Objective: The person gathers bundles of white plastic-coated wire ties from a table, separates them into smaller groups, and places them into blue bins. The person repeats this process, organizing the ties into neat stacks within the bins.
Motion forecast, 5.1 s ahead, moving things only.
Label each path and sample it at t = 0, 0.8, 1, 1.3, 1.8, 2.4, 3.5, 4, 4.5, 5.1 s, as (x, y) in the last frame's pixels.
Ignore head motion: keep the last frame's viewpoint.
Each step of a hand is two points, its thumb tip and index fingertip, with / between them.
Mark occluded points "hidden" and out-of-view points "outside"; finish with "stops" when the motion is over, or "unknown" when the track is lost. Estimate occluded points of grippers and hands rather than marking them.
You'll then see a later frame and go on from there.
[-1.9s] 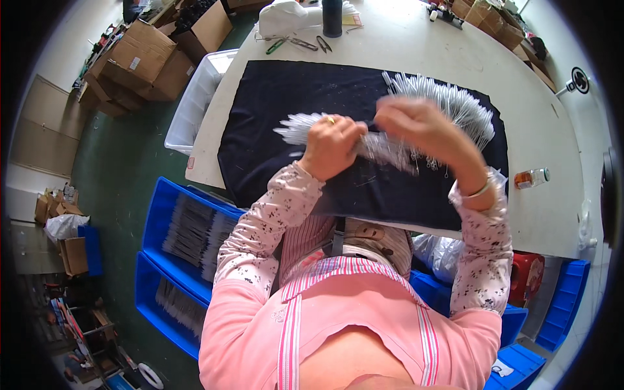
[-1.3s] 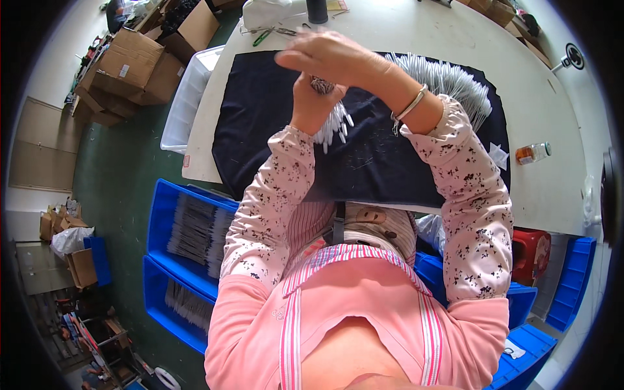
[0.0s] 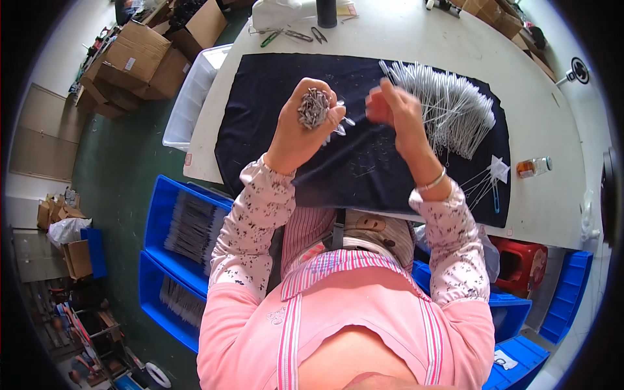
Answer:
bundle of white bristled wire ties: (318, 111) (339, 117) (334, 124) (334, 123) (330, 127) (335, 128) (351, 133) (281, 81) (285, 88) (285, 88)
left hand: (342, 111)/(331, 99) (351, 180)/(344, 156) (350, 188)/(349, 173) (344, 183)/(341, 166) (334, 168)/(327, 157) (347, 178)/(337, 170) (355, 185)/(353, 177) (287, 106)/(260, 105) (345, 99)/(320, 95) (412, 97)/(400, 102)
right hand: (381, 82)/(367, 95) (326, 149)/(326, 137) (345, 137)/(337, 129) (347, 134)/(345, 134) (348, 134)/(351, 137) (348, 136)/(338, 128) (349, 146)/(343, 139) (442, 109)/(455, 121) (436, 113)/(442, 121) (416, 106)/(429, 116)

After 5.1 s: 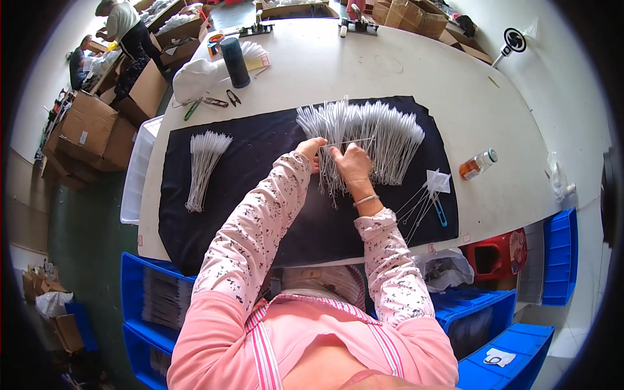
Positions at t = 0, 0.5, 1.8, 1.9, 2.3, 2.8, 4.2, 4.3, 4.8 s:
bundle of white bristled wire ties: (330, 141) (323, 138) (289, 156) (277, 161) (234, 167) (261, 174) (254, 184) (255, 182) (260, 197)
left hand: (328, 139)/(321, 146) (337, 140)/(333, 148) (302, 156)/(296, 159) (289, 161)/(283, 165) (245, 162)/(246, 165) (255, 157)/(277, 161) (272, 165)/(265, 148) (272, 165)/(266, 150) (257, 169)/(254, 145)
right hand: (333, 148)/(350, 153) (326, 163)/(331, 163) (333, 147)/(338, 140) (334, 148)/(335, 143) (314, 154)/(326, 135) (242, 173)/(249, 154) (205, 156)/(195, 134) (200, 149)/(188, 125) (218, 179)/(217, 167)

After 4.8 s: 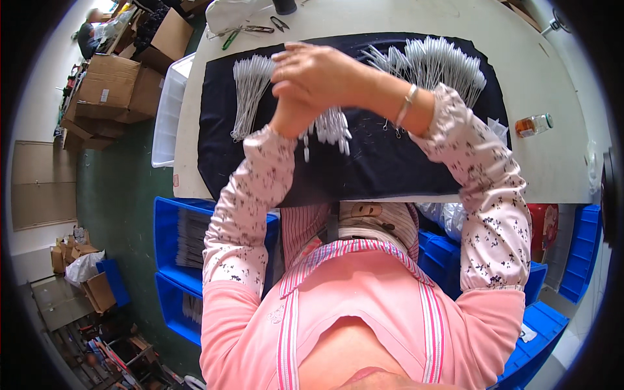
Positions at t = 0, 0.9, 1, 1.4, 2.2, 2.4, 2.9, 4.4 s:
bundle of white bristled wire ties: (327, 119) (320, 121) (322, 115) (322, 111) (331, 132) (333, 134) (315, 138) (296, 127)
left hand: (325, 88)/(322, 61) (330, 86)/(337, 75) (323, 83)/(334, 72) (336, 90)/(332, 71) (342, 197)/(354, 198) (328, 185)/(345, 177) (344, 192)/(342, 176) (334, 180)/(322, 160)
right hand: (281, 96)/(278, 83) (303, 106)/(291, 63) (305, 92)/(298, 53) (305, 71)/(298, 58) (330, 146)/(315, 137) (325, 147)/(320, 132) (331, 143)/(320, 126) (328, 125)/(320, 117)

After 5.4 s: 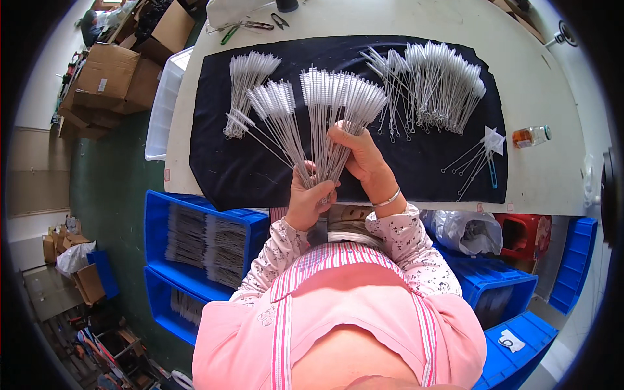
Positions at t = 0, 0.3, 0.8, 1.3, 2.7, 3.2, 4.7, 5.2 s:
bundle of white bristled wire ties: (320, 127) (327, 129) (347, 134) (336, 155) (250, 83) (244, 84) (252, 120) (263, 121)
left hand: (332, 185)/(317, 169) (341, 186)/(324, 171) (349, 192)/(338, 175) (343, 223)/(355, 226) (259, 105)/(241, 108) (250, 96)/(245, 100) (255, 176)/(255, 166) (248, 159)/(239, 122)
right hand: (332, 130)/(334, 130) (351, 129)/(334, 126) (362, 131)/(340, 120) (342, 155)/(304, 138) (260, 87)/(255, 98) (252, 83)/(247, 97) (246, 145)/(215, 135) (252, 142)/(253, 115)

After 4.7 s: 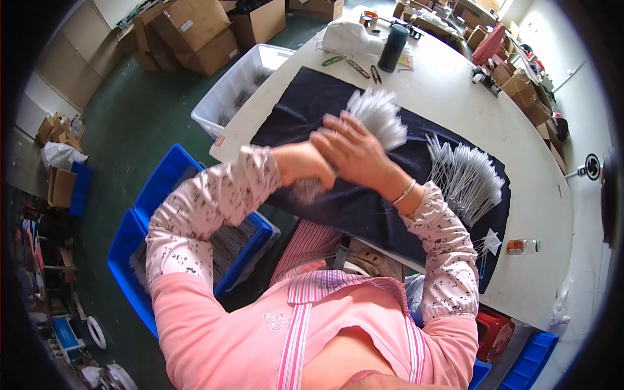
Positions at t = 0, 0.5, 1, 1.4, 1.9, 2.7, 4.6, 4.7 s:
bundle of white bristled wire ties: (351, 141) (354, 147) (354, 152) (353, 174) (349, 159) (358, 165) (197, 181) (198, 180)
left hand: (329, 184)/(331, 176) (347, 167)/(345, 138) (369, 146)/(362, 129) (384, 147)/(377, 124) (388, 147)/(375, 128) (386, 166)/(376, 151) (206, 174)/(193, 191) (207, 174)/(193, 191)
right hand: (331, 158)/(318, 135) (337, 157)/(349, 139) (401, 137)/(398, 117) (344, 128)/(341, 119) (348, 141)/(351, 122) (353, 141)/(362, 134) (226, 165)/(214, 149) (226, 165)/(214, 149)

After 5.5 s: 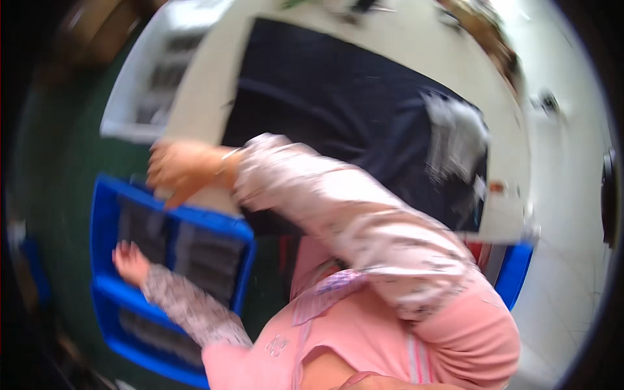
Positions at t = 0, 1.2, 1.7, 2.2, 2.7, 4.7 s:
bundle of white bristled wire ties: hidden (457, 146) (458, 139) (464, 137) (447, 133) (418, 182)
left hand: (119, 246)/(118, 242) (447, 165)/(442, 157) (444, 154)/(442, 140) (438, 156)/(440, 142) (452, 134)/(444, 136) (424, 192)/(442, 180)
right hand: (171, 206)/(157, 184) (465, 150)/(457, 160) (451, 141)/(450, 151) (452, 146)/(456, 146) (440, 155)/(445, 146) (428, 212)/(422, 210)

